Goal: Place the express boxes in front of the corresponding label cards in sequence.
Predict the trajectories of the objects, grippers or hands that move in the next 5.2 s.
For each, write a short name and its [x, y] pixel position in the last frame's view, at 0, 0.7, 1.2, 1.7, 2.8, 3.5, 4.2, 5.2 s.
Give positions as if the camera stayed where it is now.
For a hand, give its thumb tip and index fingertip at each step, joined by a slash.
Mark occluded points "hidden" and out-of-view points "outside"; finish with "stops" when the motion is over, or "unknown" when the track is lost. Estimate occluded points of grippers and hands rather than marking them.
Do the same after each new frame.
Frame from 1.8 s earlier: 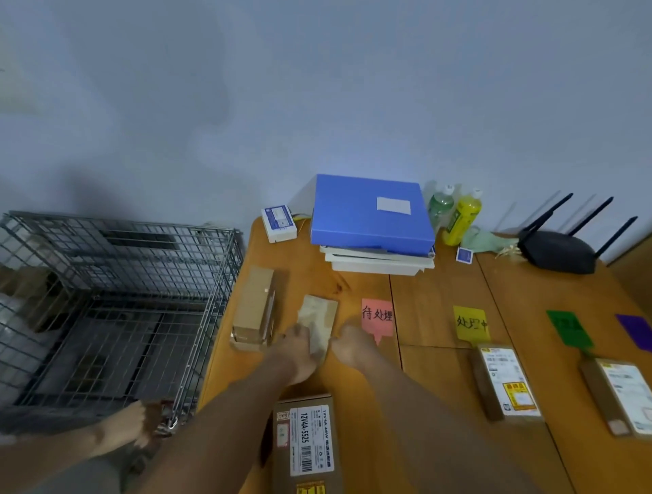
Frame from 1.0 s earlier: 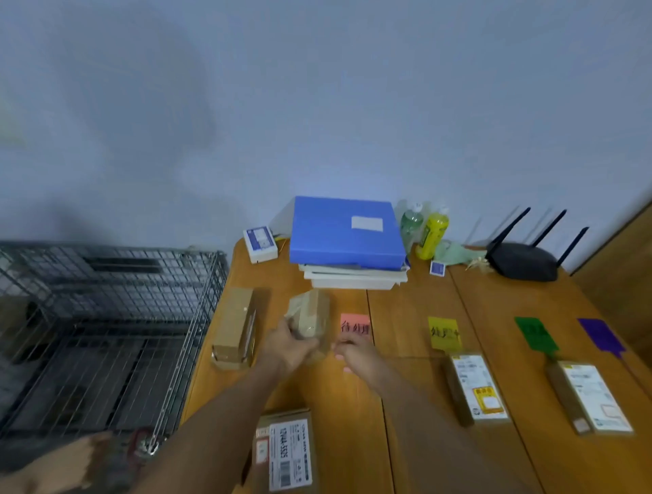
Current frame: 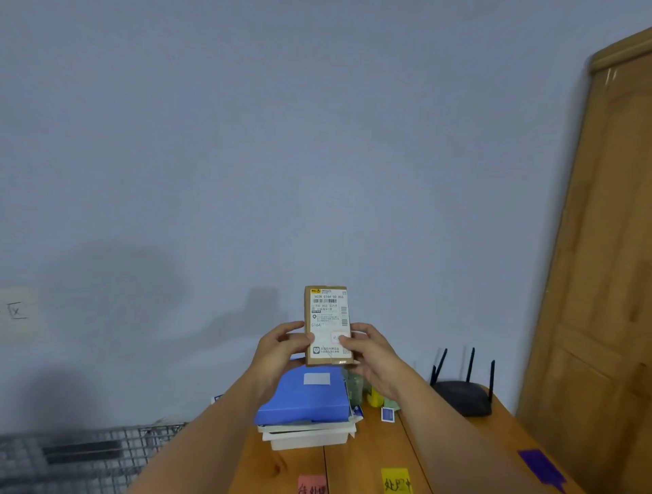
small taped cardboard box with white label: [328, 324] [354, 347] [409, 403] outside outside outside stops
left hand: [312, 338]/[307, 325] [345, 366]/[336, 350] [404, 435]/[394, 420] outside outside [494, 485]/[445, 456] [344, 471]/[307, 434] [186, 407]/[173, 391]
right hand: [339, 342]/[344, 332] [382, 370]/[380, 355] [448, 438]/[443, 419] outside outside [531, 449]/[520, 432] [437, 425]/[429, 382] [276, 380]/[287, 357]

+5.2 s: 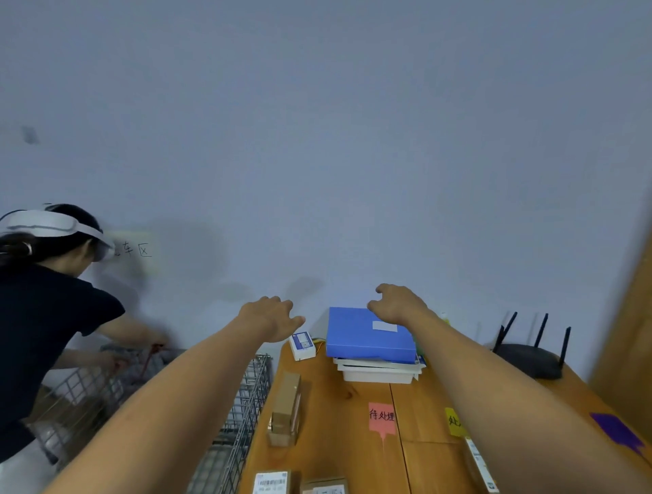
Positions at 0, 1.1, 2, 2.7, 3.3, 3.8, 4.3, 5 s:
small cardboard box with white label: [286, 400] [286, 400] [285, 344] [360, 296] [427, 320] [406, 419] [393, 472] [393, 475]
left hand: [303, 313]/[288, 303] [270, 379]/[263, 387] [264, 352]/[266, 346] [335, 309]/[337, 291] [417, 336]/[412, 322] [401, 433]/[396, 422] [390, 484]/[384, 473] [388, 439]/[366, 436]
right hand: [372, 301]/[378, 287] [294, 379]/[309, 373] [280, 361]/[295, 357] [362, 333]/[374, 321] [449, 356]/[454, 345] [423, 443]/[426, 423] outside/[408, 479] [417, 460]/[421, 444]

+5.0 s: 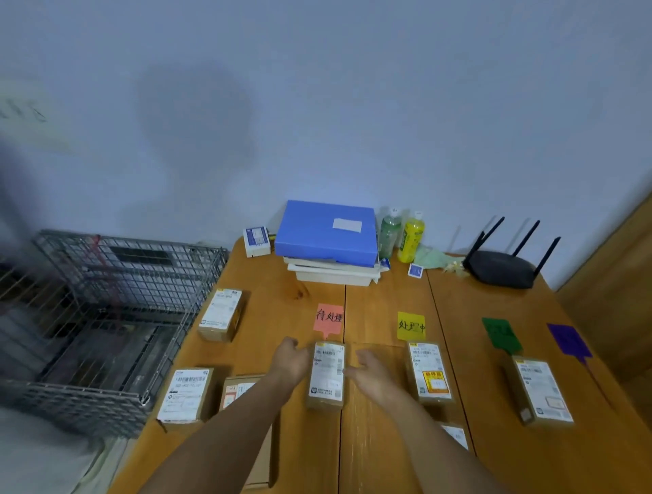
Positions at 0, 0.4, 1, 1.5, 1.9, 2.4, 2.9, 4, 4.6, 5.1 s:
squarish cardboard box with white label: [186, 396] [186, 396] [186, 396] [186, 396] [186, 396] [184, 394] [172, 315] [642, 267] outside outside
left hand: [314, 348]/[295, 341] [296, 253]/[285, 250] [119, 230]/[138, 211] [85, 339]/[93, 325] [128, 401]/[128, 400] [163, 418]/[169, 407] [142, 349]/[148, 343] [622, 319]/[577, 305] outside outside
right hand: [343, 369]/[354, 351] [341, 271]/[358, 246] [182, 230]/[236, 190] [133, 336]/[184, 307] [158, 407]/[177, 394] [181, 414]/[188, 422] [169, 354]/[178, 346] outside outside outside

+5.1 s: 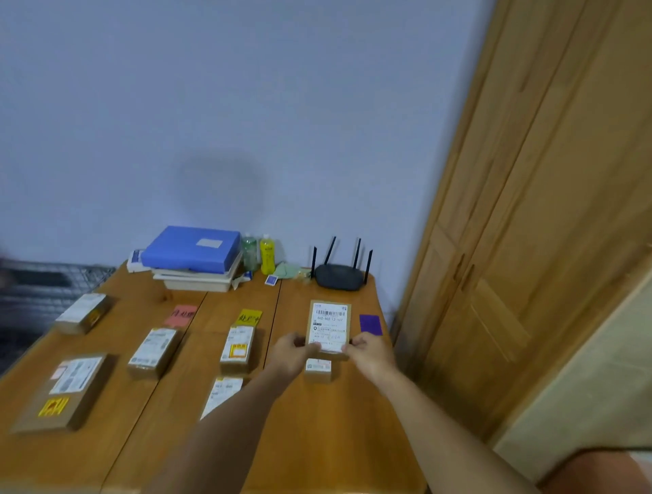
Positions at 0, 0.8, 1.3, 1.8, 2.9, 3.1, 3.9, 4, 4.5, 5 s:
squarish cardboard box with white label: [328, 328] [318, 423] [320, 414] stops
left hand: [318, 344]/[311, 341] [310, 438]/[301, 436] [314, 425]/[302, 426] [312, 325]/[297, 322] [63, 231]/[63, 224] outside outside [3, 262]/[7, 260] [52, 318]/[57, 312] [57, 316]/[63, 318]
right hand: [344, 345]/[347, 345] [331, 440]/[331, 440] [333, 432]/[336, 427] [344, 338]/[351, 321] [121, 197]/[166, 182] [53, 211]/[105, 197] [13, 227]/[52, 219] [24, 247]/[60, 240] [64, 311]/[93, 304] [64, 312]/[77, 304]

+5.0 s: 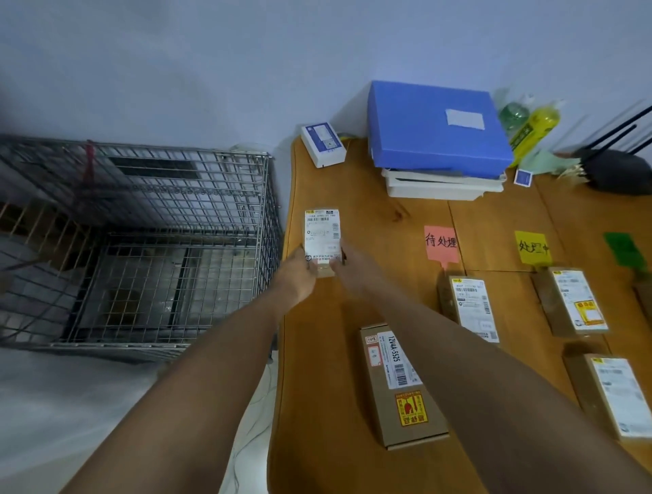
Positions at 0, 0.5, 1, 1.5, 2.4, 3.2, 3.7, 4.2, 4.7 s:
small cardboard box with white label: [322, 238] [475, 167] outside outside [533, 436] [508, 423] stops
left hand: [314, 259]/[309, 258] [480, 227]/[463, 195] outside unknown
right hand: [333, 258]/[332, 240] [530, 233]/[523, 187] outside outside outside/[566, 459] [529, 478]/[526, 435] [582, 474]/[570, 411] outside outside

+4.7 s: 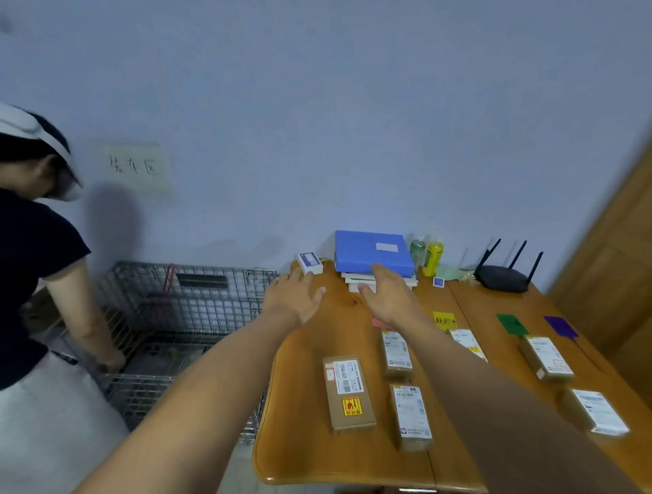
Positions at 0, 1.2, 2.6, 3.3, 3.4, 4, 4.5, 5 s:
flat cardboard box with yellow fragile sticker: [348, 392] [341, 375] [552, 229] outside outside outside [617, 327] [599, 347]
left hand: [323, 286]/[309, 272] [325, 401]/[326, 397] [498, 244]/[498, 226] outside outside outside/[646, 294] [606, 333]/[588, 329] [589, 351]/[575, 348]
right hand: [360, 282]/[373, 263] [355, 403]/[361, 372] [645, 241]/[646, 224] outside outside outside outside [636, 348]/[631, 343]

